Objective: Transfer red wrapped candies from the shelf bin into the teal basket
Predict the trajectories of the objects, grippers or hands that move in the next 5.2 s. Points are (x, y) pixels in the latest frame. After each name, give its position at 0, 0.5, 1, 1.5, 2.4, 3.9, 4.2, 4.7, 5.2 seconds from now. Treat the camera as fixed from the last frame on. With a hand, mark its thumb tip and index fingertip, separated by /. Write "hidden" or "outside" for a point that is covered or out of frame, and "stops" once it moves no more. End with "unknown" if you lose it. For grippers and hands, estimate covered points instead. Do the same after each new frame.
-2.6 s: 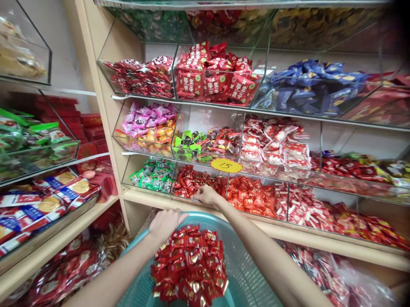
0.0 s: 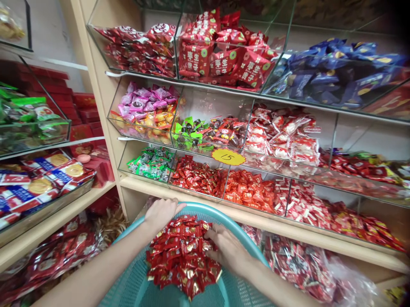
red wrapped candy: hidden hidden hidden (205, 193) (189, 212) hidden hidden hidden hidden
left hand: (185, 206)/(173, 206) (184, 205)/(173, 206) (183, 205)/(171, 205) (183, 205)/(172, 206) (186, 216)/(190, 204) (191, 218)/(190, 195) (191, 216)/(190, 197) (191, 215)/(190, 201) (190, 216)/(189, 202)
right hand: (210, 255)/(206, 242) (203, 184)/(205, 179) (208, 181)/(205, 182) (206, 189)/(204, 192) (191, 204)/(190, 209) (211, 242)/(207, 235) (205, 241)/(203, 230) (198, 185)/(198, 186) (193, 187)/(195, 190)

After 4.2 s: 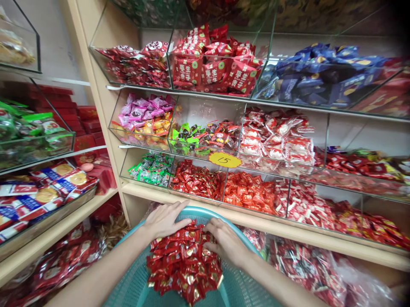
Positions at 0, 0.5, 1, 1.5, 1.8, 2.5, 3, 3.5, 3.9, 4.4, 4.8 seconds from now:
red wrapped candy: hidden hidden hidden (206, 193) (202, 220) (207, 227) hidden hidden hidden hidden hidden
red wrapped candy: hidden hidden hidden hidden hidden hidden hidden hidden hidden (198, 186) (198, 220)
left hand: (190, 220)/(189, 202) (191, 219)/(190, 206) (190, 220)/(189, 206) (189, 215)/(190, 205) (190, 215)/(191, 205) (191, 214)/(192, 206) (191, 215)/(192, 206) (187, 211)/(192, 207) stops
right hand: (205, 245)/(204, 234) (197, 189)/(197, 190) (193, 191)/(195, 194) (200, 197)/(199, 192) (207, 227)/(202, 218) (210, 234)/(207, 228) (207, 230)/(205, 225) (200, 195)/(202, 200) (201, 196)/(195, 192) (198, 190)/(198, 185) (202, 225)/(202, 219)

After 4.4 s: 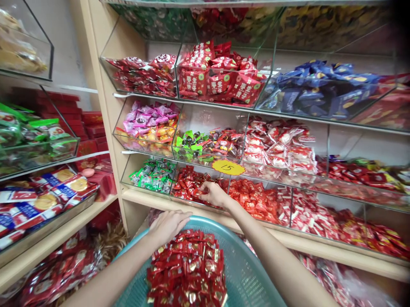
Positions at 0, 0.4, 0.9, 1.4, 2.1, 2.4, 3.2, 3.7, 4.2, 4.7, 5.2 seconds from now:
red wrapped candy: (201, 194) (202, 230) hidden hidden hidden hidden hidden hidden hidden hidden hidden
red wrapped candy: hidden hidden hidden hidden hidden hidden (200, 208) (204, 227) (212, 230) hidden hidden
right hand: (201, 197)/(201, 192) (207, 235)/(206, 228) (208, 258)/(203, 245) (208, 255)/(207, 248) (208, 209)/(206, 210) (208, 196)/(205, 198) (206, 202)/(208, 208) (208, 221)/(204, 222) (208, 228)/(204, 231) (205, 228)/(207, 227) (200, 189)/(202, 188)

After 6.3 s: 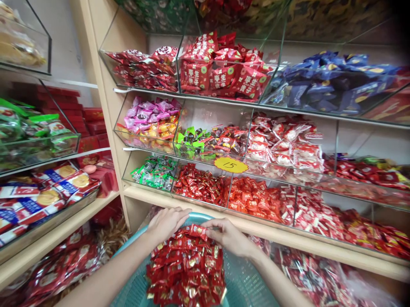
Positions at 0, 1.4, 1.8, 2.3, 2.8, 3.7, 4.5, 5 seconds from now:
red wrapped candy: hidden hidden hidden hidden (199, 187) (198, 212) (196, 246) hidden
right hand: (203, 232)/(199, 231) (196, 194)/(195, 192) (187, 184)/(187, 179) (193, 184)/(193, 177) (204, 184)/(205, 186) (202, 209)/(196, 206) (195, 261)/(191, 249) (194, 267)/(194, 254)

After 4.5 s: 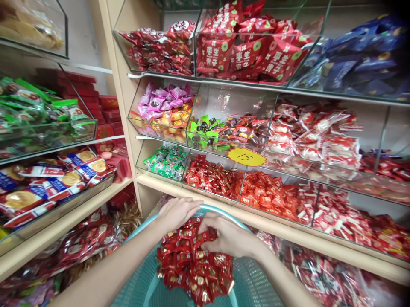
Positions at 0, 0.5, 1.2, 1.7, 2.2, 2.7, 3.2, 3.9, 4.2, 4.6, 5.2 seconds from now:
red wrapped candy: hidden hidden hidden hidden hidden hidden (210, 188) (200, 207) (194, 223) (189, 229) hidden
left hand: (199, 208)/(203, 203) (199, 208)/(203, 203) (199, 209)/(203, 202) (197, 207)/(201, 204) (197, 207)/(202, 203) (196, 207)/(201, 201) (200, 208)/(205, 202) (194, 203)/(195, 210) (194, 200)/(192, 209) (193, 200)/(190, 209) (196, 204)/(194, 211)
right hand: (204, 249)/(201, 237) (203, 254)/(203, 242) (200, 254)/(199, 240) (202, 191)/(202, 192) (195, 181)/(194, 177) (196, 179)/(195, 177) (214, 190)/(214, 184) (198, 212)/(199, 205) (191, 229)/(192, 221) (185, 234)/(187, 230) (184, 236)/(189, 228)

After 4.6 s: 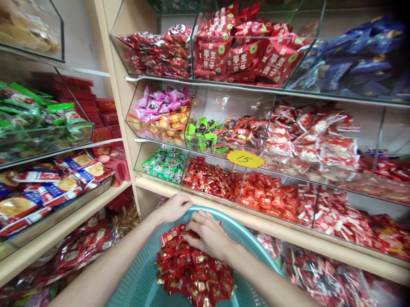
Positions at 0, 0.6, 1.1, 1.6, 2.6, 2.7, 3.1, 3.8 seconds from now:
red wrapped candy: hidden hidden hidden hidden (206, 204) (205, 212) (204, 219) hidden
right hand: (185, 238)/(187, 234) (183, 240)/(189, 231) (206, 186)/(207, 186) (199, 186)/(204, 184) (209, 209)/(207, 205) (209, 216)/(205, 211) (206, 222)/(205, 218) (209, 200)/(209, 199)

